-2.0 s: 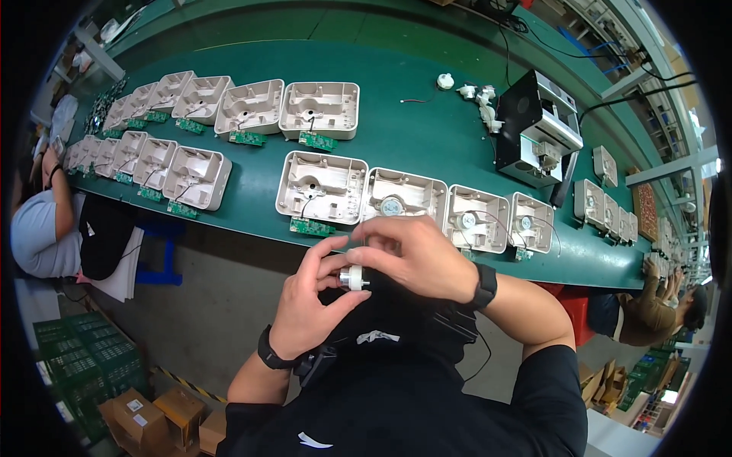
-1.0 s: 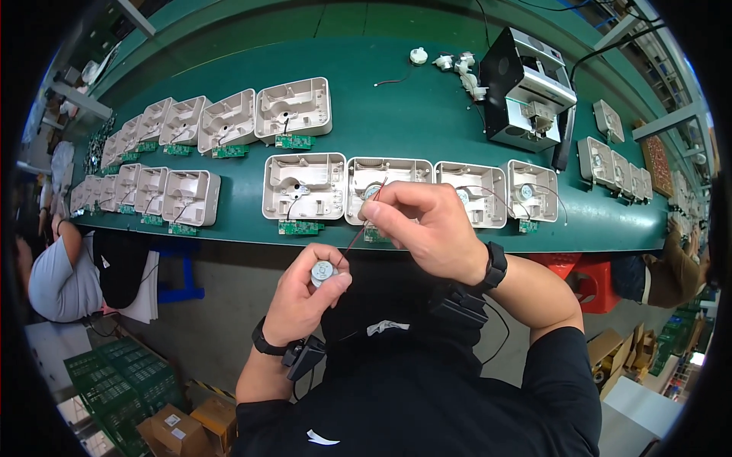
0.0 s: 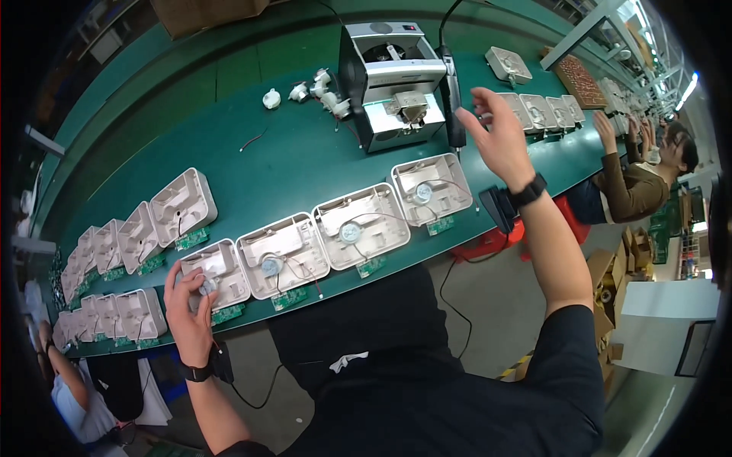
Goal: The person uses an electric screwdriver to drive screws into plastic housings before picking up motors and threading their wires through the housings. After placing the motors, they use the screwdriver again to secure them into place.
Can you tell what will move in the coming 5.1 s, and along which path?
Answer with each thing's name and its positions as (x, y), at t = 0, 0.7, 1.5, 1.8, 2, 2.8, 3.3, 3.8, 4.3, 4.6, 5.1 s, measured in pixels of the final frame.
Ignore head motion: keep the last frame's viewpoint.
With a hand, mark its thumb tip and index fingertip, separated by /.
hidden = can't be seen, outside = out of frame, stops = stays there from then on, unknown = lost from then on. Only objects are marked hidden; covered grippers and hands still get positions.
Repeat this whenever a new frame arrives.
black electric screwdriver: (452, 103) (530, 84) (540, 139) (520, 146) (518, 153) (527, 161) (540, 170) (629, 102) (506, 40) (488, 52) (535, 174)
left hand: (214, 298)/(202, 284) (194, 293)/(168, 274) (205, 282)/(184, 254) (204, 282)/(186, 254) (204, 283)/(185, 255) (199, 283)/(181, 257) (198, 288)/(178, 261) (194, 308)/(179, 292) (207, 289)/(185, 265) (208, 288)/(185, 261) unknown
right hand: (460, 110)/(472, 92) (505, 60)/(508, 53) (511, 113)/(512, 103) (487, 131)/(496, 119) (485, 139)/(495, 127) (488, 145)/(502, 134) (507, 156)/(518, 141) (603, 53)/(582, 43) (472, 10)/(467, 16) (455, 29)/(452, 38) (508, 156)/(515, 142)

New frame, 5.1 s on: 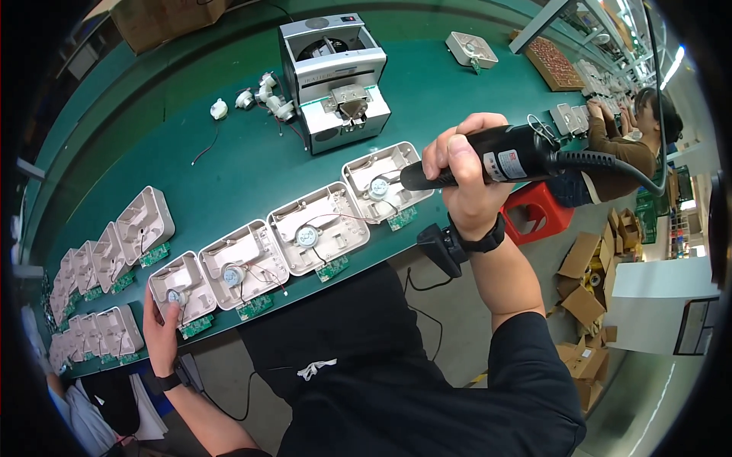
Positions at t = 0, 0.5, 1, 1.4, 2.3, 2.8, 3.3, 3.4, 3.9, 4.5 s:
black electric screwdriver: (483, 158) (479, 168) (453, 123) (447, 131) (432, 151) (395, 124) (342, 149) (356, 203) (350, 199) (260, 99)
white plastic housing with circuit board: (244, 264) (244, 264) (243, 262) (242, 264) (237, 270) (231, 275) (221, 280) stops
white plastic housing with circuit board: (318, 228) (318, 228) (317, 227) (315, 229) (305, 240) (295, 247) (278, 254) (276, 255) stops
white plastic housing with circuit board: (387, 182) (387, 182) (384, 183) (384, 184) (366, 196) (354, 204) (332, 223) (315, 213) stops
right hand: (453, 141)/(461, 124) (447, 153)/(458, 134) (411, 115)/(421, 111) unknown

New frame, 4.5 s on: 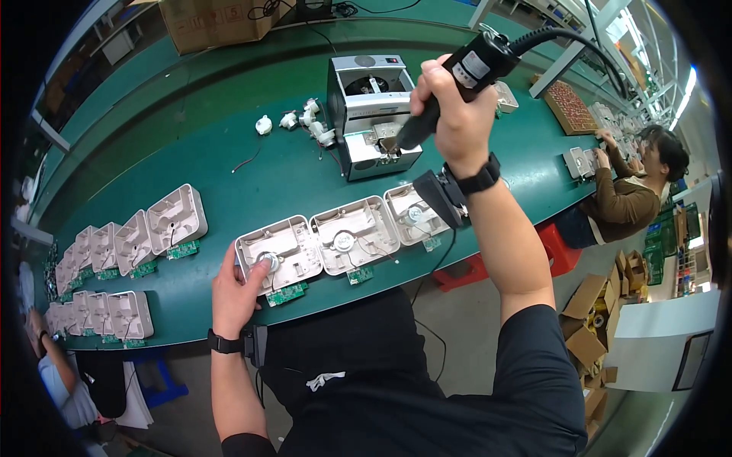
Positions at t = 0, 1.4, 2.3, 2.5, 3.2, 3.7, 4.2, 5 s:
black electric screwdriver: (455, 89) (455, 171) (433, 184) (417, 205) (414, 218) (464, 264) (495, 250) (466, 227)
white plastic housing with circuit board: (278, 255) (277, 253) (271, 257) (271, 257) (263, 249) stops
white plastic housing with circuit board: (419, 211) (410, 209) (380, 211) (402, 196) stops
left hand: (264, 261)/(241, 238) (263, 262)/(244, 240) (273, 263)/(250, 240) (271, 262)/(249, 239) (258, 270)/(227, 243) (354, 275)/(350, 258) (348, 291)/(356, 281) (346, 249)/(344, 226)
right hand: (429, 70)/(431, 69) (420, 162)/(429, 155) (391, 169)/(400, 155) (377, 201)/(388, 180) (370, 208)/(388, 187) (465, 262)/(464, 215) (550, 237)/(508, 200) (445, 211)/(453, 181)

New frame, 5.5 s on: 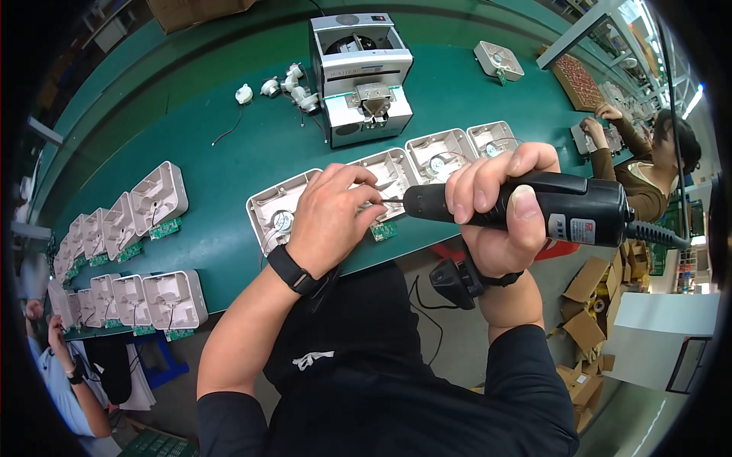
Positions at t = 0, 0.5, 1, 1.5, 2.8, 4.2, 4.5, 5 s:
black electric screwdriver: (515, 207) (522, 212) (527, 212) (506, 196) (460, 134) (532, 159) (544, 173) (555, 177)
left hand: (377, 213)/(375, 197) (379, 213)/(379, 204) (379, 220)/(376, 212) (367, 203)/(367, 178) (364, 204)/(364, 184) (371, 211)/(378, 199) (379, 202)/(381, 196) (370, 178)/(369, 164)
right hand: (521, 194)/(515, 160) (531, 199)/(521, 165) (522, 203)/(515, 168) (470, 178)/(482, 150) (409, 126)/(420, 120) (482, 138)/(489, 126) (503, 156)/(512, 140) (524, 163)/(519, 148)

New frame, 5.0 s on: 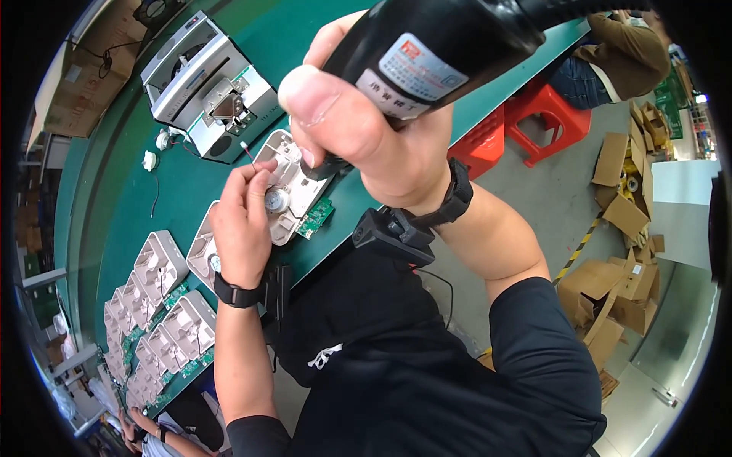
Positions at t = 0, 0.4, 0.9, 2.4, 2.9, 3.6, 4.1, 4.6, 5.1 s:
small round motor with wires: (216, 264) (216, 264) (216, 264) (220, 253) (252, 205) (253, 201) (251, 203) (251, 204) hidden
black electric screwdriver: (406, 69) (291, 6) (201, 2) (245, 142) (213, 9) (234, 126) outside (184, 142) (200, 164)
white plastic housing with circuit board: (215, 249) (215, 249) (224, 246) (225, 241) (257, 193) (254, 196) (245, 197) (242, 203) (237, 209)
white plastic housing with circuit board: (288, 187) (288, 187) (288, 187) (245, 204) (264, 142) (233, 158) (207, 175) hidden hidden
white plastic housing with circuit board: (281, 81) (281, 81) (281, 81) hidden (398, 41) (413, 49) stops
left hand: (266, 183)/(262, 168) (198, 293)/(176, 278) (225, 275)/(194, 263) (236, 253)/(199, 237) (263, 207)/(227, 193) (264, 203)/(232, 187) (269, 203)/(228, 187) (275, 202)/(226, 182) (275, 201)/(230, 181)

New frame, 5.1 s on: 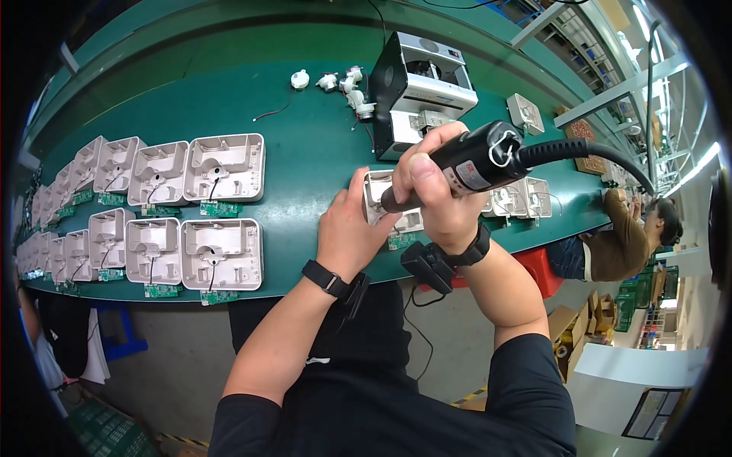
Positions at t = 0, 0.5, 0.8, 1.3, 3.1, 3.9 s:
black electric screwdriver: (455, 167) (452, 170) (450, 157) (557, 266) (472, 117) (465, 135)
white plastic housing with circuit board: (398, 202) (397, 202) (403, 200) (421, 199) hidden (519, 187)
white plastic housing with circuit board: hidden hidden hidden (501, 192) (547, 191) (547, 191)
white plastic housing with circuit board: (504, 194) (504, 194) (520, 197) (541, 200) (567, 205) (567, 205)
white plastic housing with circuit board: (538, 198) (538, 198) (538, 198) (562, 206) (582, 216) (582, 216)
white plastic housing with circuit board: (222, 255) (222, 255) (222, 255) (222, 255) (222, 255) (239, 255)
right hand: (409, 162)/(423, 146) (411, 161)/(423, 144) (416, 148)/(429, 136) (548, 253)/(557, 243) (474, 112)/(478, 107) (277, 264)/(289, 234)

